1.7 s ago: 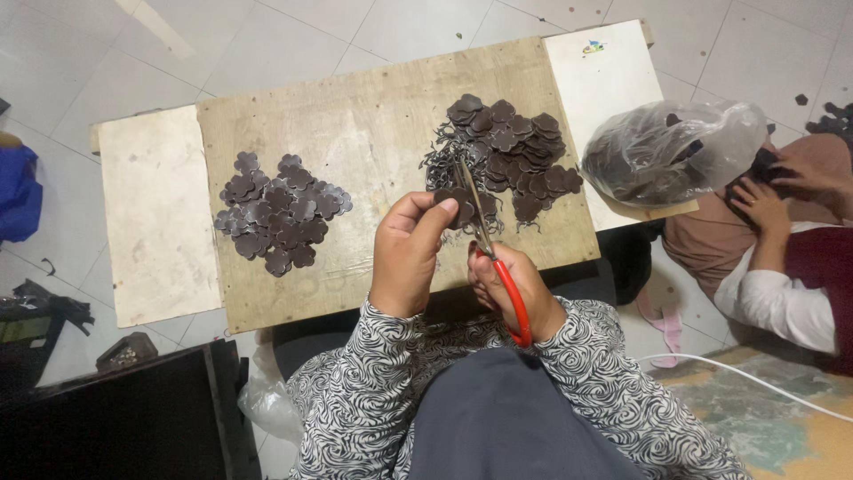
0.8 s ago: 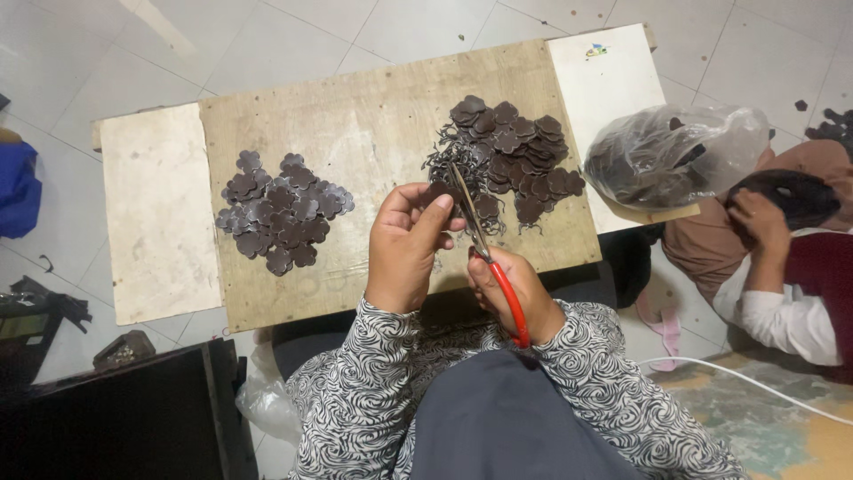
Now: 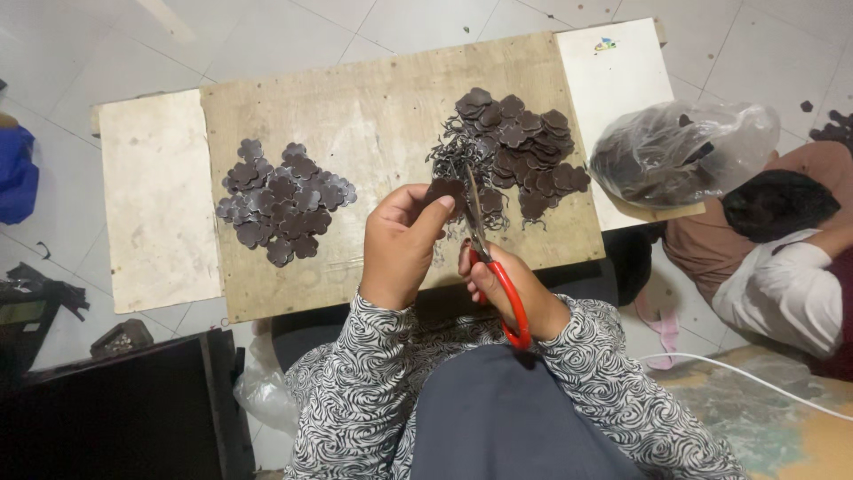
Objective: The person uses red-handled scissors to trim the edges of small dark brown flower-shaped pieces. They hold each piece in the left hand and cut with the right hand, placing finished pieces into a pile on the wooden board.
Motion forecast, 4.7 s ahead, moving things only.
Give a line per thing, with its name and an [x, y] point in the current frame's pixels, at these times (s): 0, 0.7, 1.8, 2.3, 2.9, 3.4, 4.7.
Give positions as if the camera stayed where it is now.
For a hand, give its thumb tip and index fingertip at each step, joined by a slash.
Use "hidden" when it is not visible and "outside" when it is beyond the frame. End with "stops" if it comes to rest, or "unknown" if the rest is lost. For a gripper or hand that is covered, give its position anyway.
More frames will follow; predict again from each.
dark brown flower-shaped piece: [446, 195] [455, 199] [454, 200] [449, 199] [450, 202] [450, 200] [463, 217]
left hand: [445, 202]/[449, 199] [454, 205]/[457, 203] [453, 205]/[458, 205] [447, 206]/[436, 191] [452, 212]/[430, 188] [451, 209]/[430, 189] [460, 218]/[460, 215]
right hand: [479, 270]/[466, 274] [479, 266]/[470, 276] [480, 263]/[478, 279] [482, 264]/[480, 281] [479, 271]/[477, 281] [478, 267]/[476, 280] [502, 279]/[472, 291]

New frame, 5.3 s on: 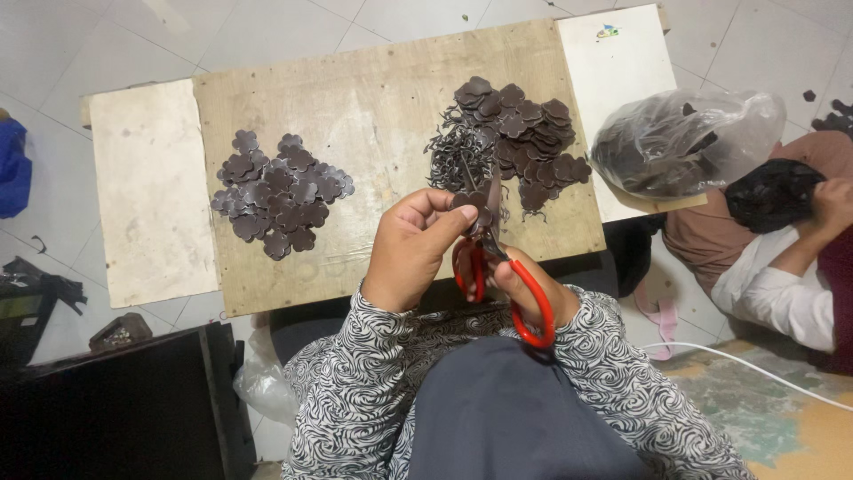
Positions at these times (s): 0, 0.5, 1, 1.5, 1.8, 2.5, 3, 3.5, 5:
red-handled scissors: [492, 251] [498, 245] [498, 244] [498, 243] [498, 241] [498, 237] [494, 248] [502, 252] [521, 287]
dark brown flower-shaped piece: [471, 209] [480, 207] [480, 204] [479, 201] [477, 199] [457, 197] [453, 192] [460, 193] [462, 227]
left hand: [466, 211]/[469, 210] [477, 213]/[475, 219] [476, 210]/[472, 215] [474, 207]/[472, 212] [471, 205]/[468, 209] [458, 202]/[456, 193] [455, 191]/[457, 196] [468, 195]/[463, 195] [470, 235]/[465, 209]
right hand: [508, 267]/[467, 283] [492, 255]/[469, 266] [495, 254]/[473, 265] [492, 248]/[475, 263] [492, 248]/[482, 265] [491, 244]/[478, 256] [489, 260]/[474, 270] [501, 273]/[475, 269] [518, 315]/[499, 312]

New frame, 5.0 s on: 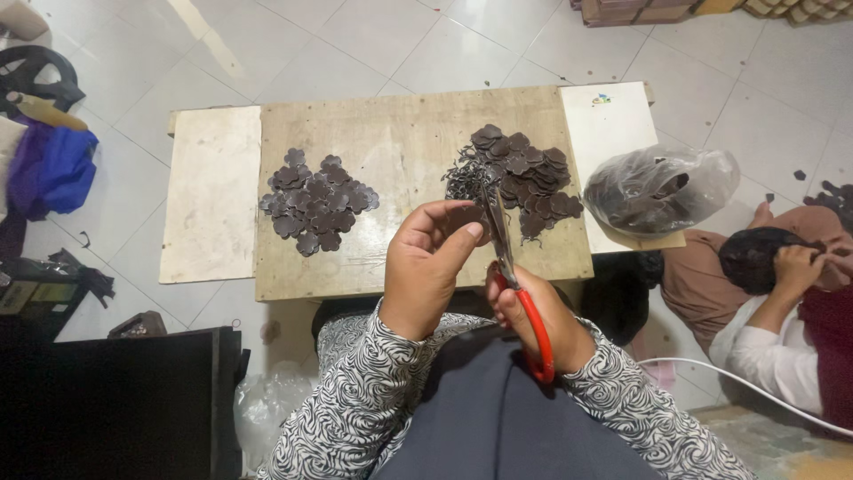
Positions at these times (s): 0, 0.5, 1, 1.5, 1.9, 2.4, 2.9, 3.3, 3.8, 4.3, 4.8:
red-handled scissors: [510, 279] [507, 290] [504, 291] [504, 290] [502, 291] [501, 292] [493, 295] [493, 293] [493, 295] [496, 291] [498, 286]
dark brown flower-shaped piece: [467, 224] [466, 236] [463, 239] [463, 232] [465, 234] [461, 234] [459, 244] [455, 241] [464, 253] [466, 251] [471, 251]
left hand: [473, 230]/[471, 210] [475, 247]/[457, 200] [473, 249]/[453, 204] [463, 244]/[442, 201] [469, 246]/[446, 207] [465, 245]/[440, 207] [464, 257]/[441, 213] [460, 249]/[443, 226] [466, 258]/[465, 256] [469, 254]/[470, 256] [474, 254]/[471, 260]
right hand: [505, 294]/[492, 303] [505, 305]/[485, 309] [501, 304]/[494, 320] [500, 304]/[495, 318] [496, 308]/[490, 314] [493, 304]/[488, 314] [487, 318]/[483, 314] [488, 311]/[486, 315] [504, 315]/[481, 327] [502, 311]/[484, 326] [497, 299]/[485, 312]

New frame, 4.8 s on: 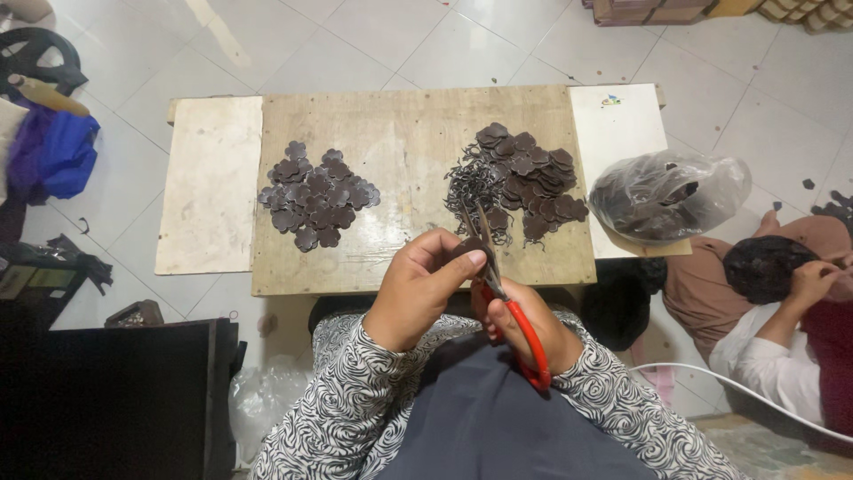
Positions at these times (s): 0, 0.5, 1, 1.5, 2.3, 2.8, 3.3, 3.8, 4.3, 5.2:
dark brown flower-shaped piece: [472, 253] [471, 246] [454, 243] [444, 252] [432, 233] [444, 242] [450, 240] [453, 239] [445, 241] [441, 242]
left hand: [475, 257]/[472, 262] [479, 250]/[474, 253] [456, 242]/[461, 243] [454, 255]/[453, 259] [439, 237]/[444, 228] [447, 248]/[439, 226] [455, 248]/[437, 225] [456, 247]/[437, 227] [450, 250]/[432, 225] [445, 252]/[426, 224]
right hand: [497, 304]/[484, 316] [493, 293]/[484, 308] [488, 298]/[476, 306] [483, 315]/[475, 320] [488, 304]/[479, 311] [476, 315]/[470, 318] [479, 308]/[469, 311] [483, 302]/[477, 317] [480, 305]/[481, 321] [476, 312]/[480, 324]

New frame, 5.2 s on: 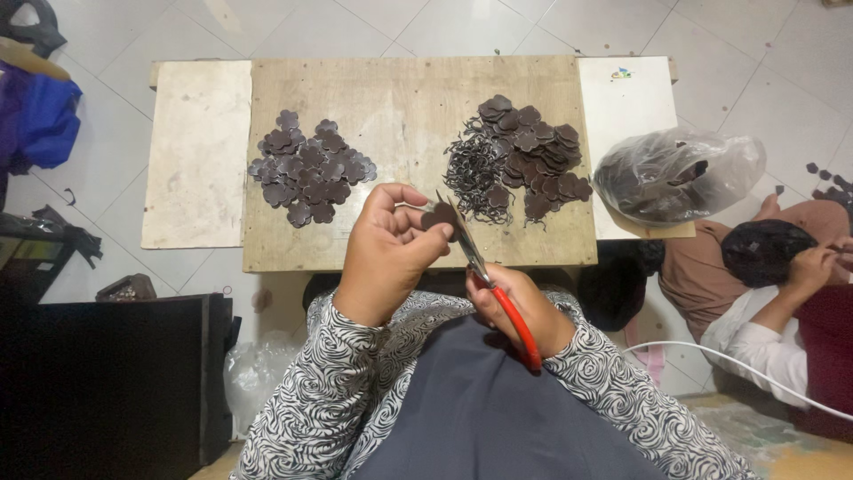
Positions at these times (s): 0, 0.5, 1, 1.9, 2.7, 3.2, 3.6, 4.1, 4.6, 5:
dark brown flower-shaped piece: [440, 220] [443, 224] [456, 229] [466, 242] [455, 229] [442, 225] [447, 222] [457, 218] [452, 219] [448, 221]
left hand: [444, 230]/[424, 200] [447, 234]/[427, 205] [459, 236]/[452, 228] [467, 244]/[462, 248] [459, 237]/[455, 233] [444, 231]/[443, 222] [447, 227]/[451, 230] [459, 222]/[462, 232] [455, 223]/[456, 220] [452, 229]/[443, 217]
right hand: [475, 293]/[478, 305] [477, 292]/[477, 304] [487, 296]/[473, 300] [498, 294]/[474, 305] [485, 279]/[480, 295] [477, 292]/[470, 295] [476, 290]/[468, 293] [483, 282]/[469, 288] [482, 282]/[476, 295] [478, 290]/[470, 295]

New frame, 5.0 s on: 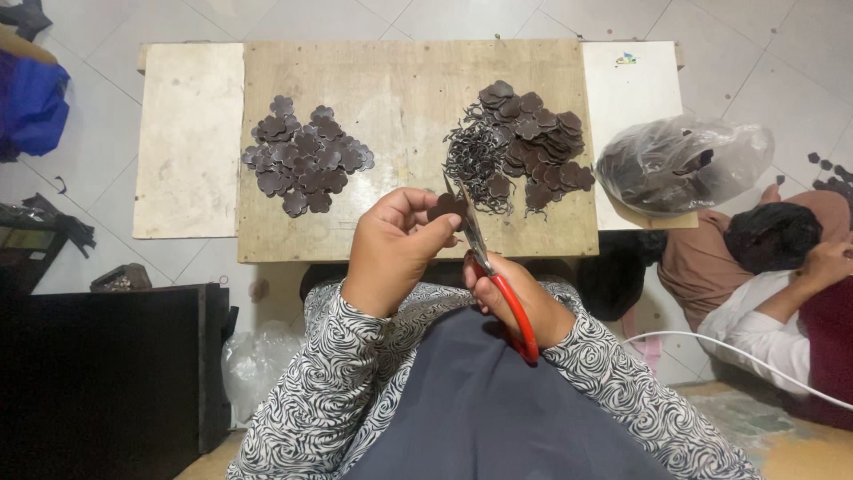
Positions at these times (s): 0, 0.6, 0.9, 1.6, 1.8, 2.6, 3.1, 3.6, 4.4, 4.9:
dark brown flower-shaped piece: [448, 211] [453, 206] [453, 204] [446, 207] [453, 206] [453, 210] [455, 213] [457, 219] [467, 223] [465, 224]
left hand: [452, 219]/[443, 207] [455, 216]/[447, 205] [458, 213]/[448, 202] [452, 216]/[443, 203] [442, 209]/[441, 202] [450, 220]/[444, 209] [456, 224]/[450, 212] [456, 223]/[453, 216] [464, 229]/[465, 231] [465, 228]/[464, 232]
right hand: [478, 282]/[470, 287] [481, 281]/[471, 285] [479, 270]/[474, 285] [481, 275]/[478, 289] [481, 276]/[478, 290] [481, 278]/[475, 288] [482, 284]/[473, 288] [485, 282]/[472, 288] [502, 282]/[474, 301] [493, 277]/[474, 294]

